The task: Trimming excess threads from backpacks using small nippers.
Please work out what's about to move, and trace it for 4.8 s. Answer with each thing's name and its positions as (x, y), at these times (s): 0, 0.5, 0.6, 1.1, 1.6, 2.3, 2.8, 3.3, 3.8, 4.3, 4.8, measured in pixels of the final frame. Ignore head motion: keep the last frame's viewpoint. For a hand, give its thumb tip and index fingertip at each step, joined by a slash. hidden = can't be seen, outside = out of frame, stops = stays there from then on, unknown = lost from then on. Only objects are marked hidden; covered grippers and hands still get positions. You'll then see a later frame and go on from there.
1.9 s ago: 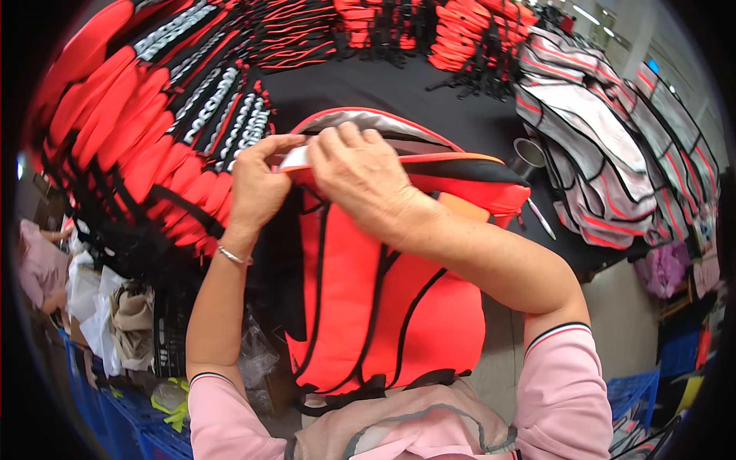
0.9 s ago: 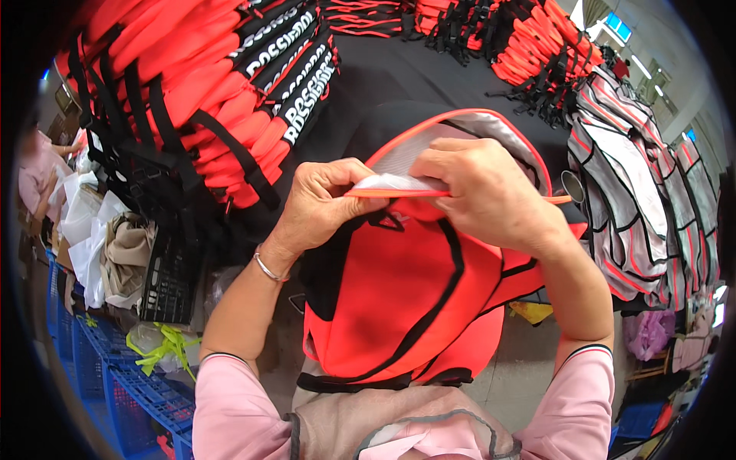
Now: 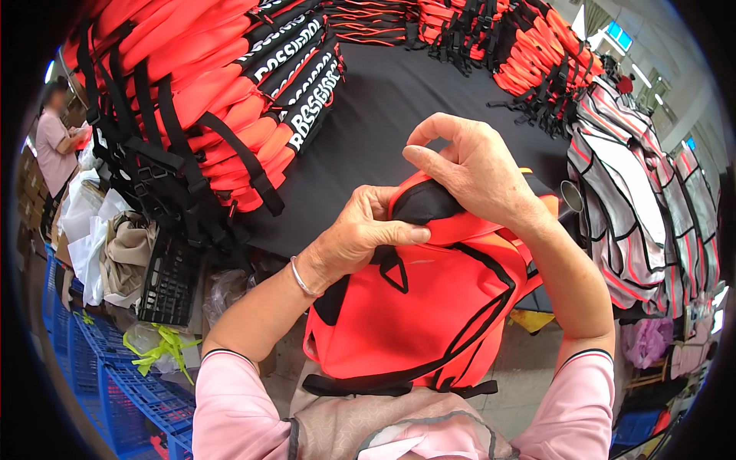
red and black backpack: (414, 282) (415, 277) (425, 271) (424, 265) (425, 271) (418, 239) (433, 244) (396, 257) (405, 262) (418, 268) (410, 287)
small thread nippers with orange cord: (533, 196) (533, 196) (533, 196) (533, 196) (533, 196) (533, 196) (533, 196) (533, 196) (527, 199) (521, 203) (505, 207)
left hand: (429, 230)/(440, 211) (414, 211)/(410, 224) (385, 204)/(389, 210) (410, 196)/(382, 146) (382, 207)/(360, 208) (358, 116)/(354, 98) (393, 180)/(398, 165) (398, 146)/(391, 135) (382, 142)/(379, 138) (456, 221)/(450, 184) (462, 245)/(464, 219)
right hand: (412, 154)/(419, 151) (412, 146)/(420, 138) (453, 145)/(454, 143) (467, 186)/(456, 151) (461, 192)/(471, 203) (484, 137)/(486, 124) (443, 199)/(438, 172) (433, 143)/(452, 130) (510, 164)/(517, 163) (506, 213)/(510, 213) (482, 212)/(495, 204)

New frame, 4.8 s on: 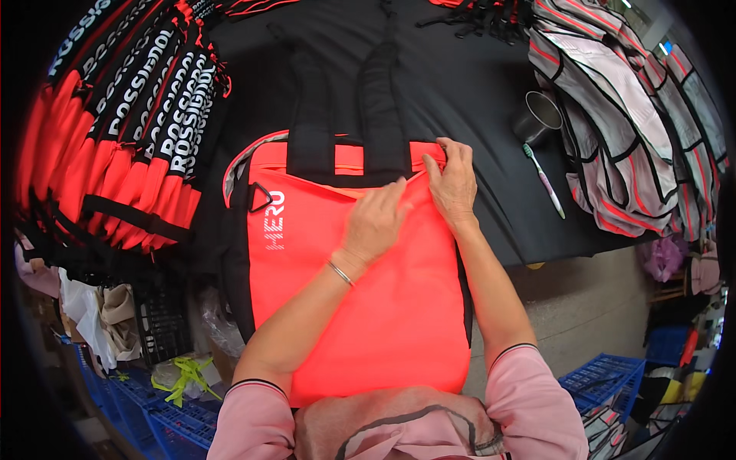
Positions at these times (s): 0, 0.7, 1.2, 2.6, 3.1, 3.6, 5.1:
small thread nippers with orange cord: (443, 149) (456, 153) (455, 154) (452, 151) (451, 144) (448, 145) (414, 165)
left hand: (407, 205)/(400, 175) (413, 171)/(407, 173) (385, 171)/(382, 172) (411, 178)/(408, 168) (386, 169)/(383, 169) (417, 176)/(410, 174) (388, 176)/(386, 178)
right hand: (427, 156)/(442, 141) (433, 161)/(454, 149) (432, 162)/(454, 149) (444, 151)/(451, 143) (459, 150)/(451, 142) (454, 150)/(450, 143) (421, 171)/(422, 159)

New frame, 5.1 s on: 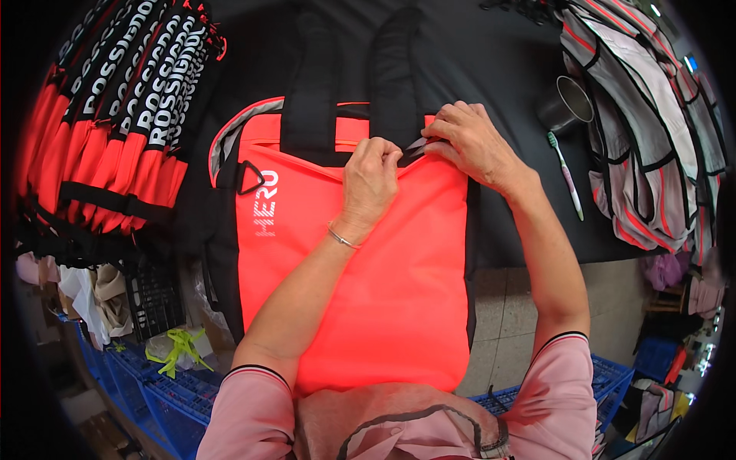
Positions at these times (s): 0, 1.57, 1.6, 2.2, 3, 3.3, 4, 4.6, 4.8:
small thread nippers with orange cord: (423, 143) (443, 135) (443, 136) (429, 140) (428, 138) (431, 136) (430, 136) (403, 141) (401, 142)
left hand: (393, 152)/(391, 153) (373, 132)/(370, 120) (366, 133)/(363, 121) (377, 143)/(371, 138) (386, 143)/(378, 140) (359, 138)/(353, 136) (380, 146)/(376, 142) stops
right hand: (430, 149)/(432, 136) (424, 130)/(432, 129) (423, 130)/(431, 129) (416, 134)/(424, 130) (415, 135)/(423, 129) (417, 133)/(427, 127) (412, 135)/(424, 129) (406, 144)/(413, 134) (403, 144)/(410, 134)

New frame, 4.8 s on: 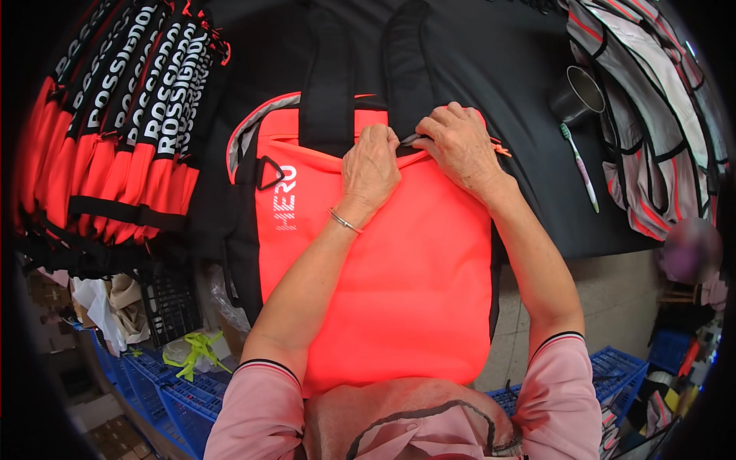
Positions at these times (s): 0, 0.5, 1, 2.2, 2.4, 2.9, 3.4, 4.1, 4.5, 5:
red and black backpack: (377, 246) (375, 240) (401, 231) (400, 234) (399, 233) (400, 233) (396, 231) (407, 231) stops
small thread nippers with orange cord: (415, 139) (522, 103) (465, 105) (473, 108) (472, 109) (480, 111) (475, 110) (501, 88) (475, 116) (456, 139)
left hand: (391, 143)/(386, 142) (459, 275)/(460, 227) (449, 185)/(445, 167) (425, 138)/(423, 130) (426, 140)/(421, 136) (418, 135)/(417, 134) (426, 135)/(424, 127) (429, 143)/(433, 131) (433, 137)/(429, 132) (421, 137)/(417, 132)
right hand: (417, 141)/(424, 130) (497, 105)/(517, 87) (452, 118)/(458, 92) (457, 126)/(461, 114) (456, 124)/(460, 113) (454, 122)/(462, 111) (451, 121)/(458, 108) (503, 97)/(493, 89) (474, 120)/(481, 113) (459, 143)/(471, 136)

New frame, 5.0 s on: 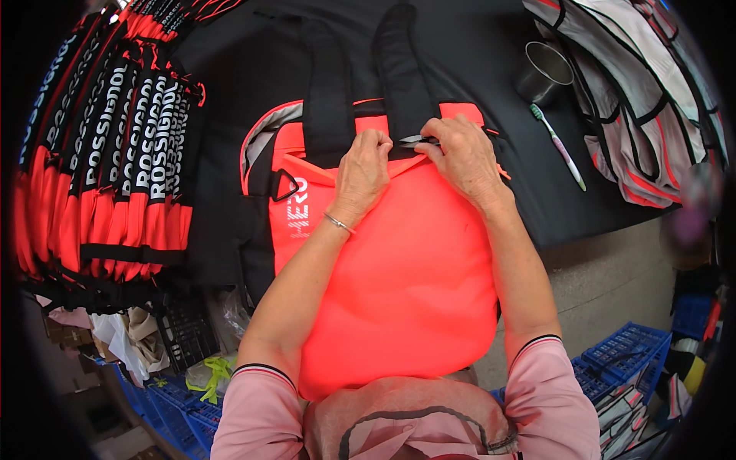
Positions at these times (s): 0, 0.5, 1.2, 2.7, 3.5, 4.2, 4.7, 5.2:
small thread nippers with orange cord: (419, 141) (409, 142) (403, 120) (386, 137) (366, 147) (409, 127) (387, 144) (384, 147)
left hand: (386, 146)/(382, 142) (382, 144)/(377, 140) (325, 175)/(322, 166) (351, 151)/(351, 148) (340, 147)/(338, 148) (414, 294)/(406, 290) (315, 158)/(311, 153) (314, 162)/(310, 155)
right hand: (422, 145)/(433, 136) (412, 144)/(421, 136) (390, 118)/(398, 119) (385, 135)/(386, 131) (362, 152)/(379, 144) (384, 118)/(394, 122) (384, 146)/(389, 141) (386, 147)/(388, 142)

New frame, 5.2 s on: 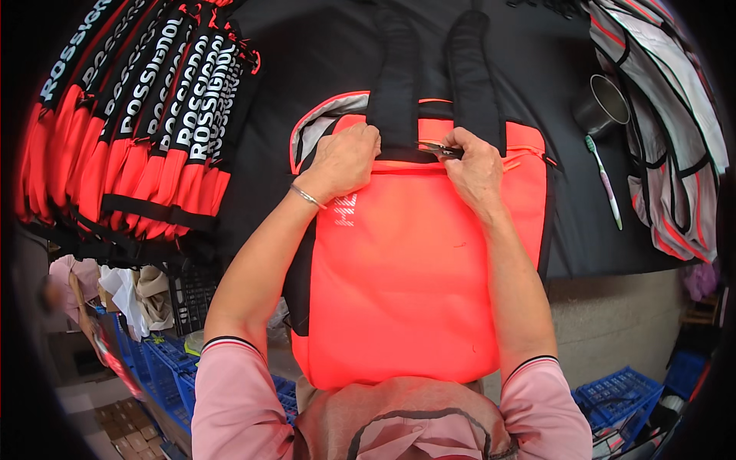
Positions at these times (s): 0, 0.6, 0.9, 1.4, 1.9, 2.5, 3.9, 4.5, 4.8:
red and black backpack: (414, 247) (413, 246) (413, 246) (411, 247) (411, 247) (410, 247) (392, 253) (384, 254) (383, 258)
small thread nippers with orange cord: (443, 149) (438, 152) (436, 152) (443, 150) (404, 144) (394, 149) (471, 96) (419, 135) (334, 156)
left hand: (369, 151)/(366, 143) (371, 151)/(367, 147) (372, 144)/(369, 140) (367, 153)/(366, 145) (370, 147)/(367, 144) (361, 148)/(359, 130) (410, 228)/(404, 184) (317, 205)/(295, 198) (309, 212)/(291, 193)
right hand: (444, 150)/(447, 146) (443, 154)/(445, 148) (443, 155)/(446, 147) (443, 151)/(448, 145) (400, 147)/(419, 140) (393, 155)/(409, 148) (450, 90)/(453, 99) (391, 127)/(398, 134) (309, 165)/(332, 161)

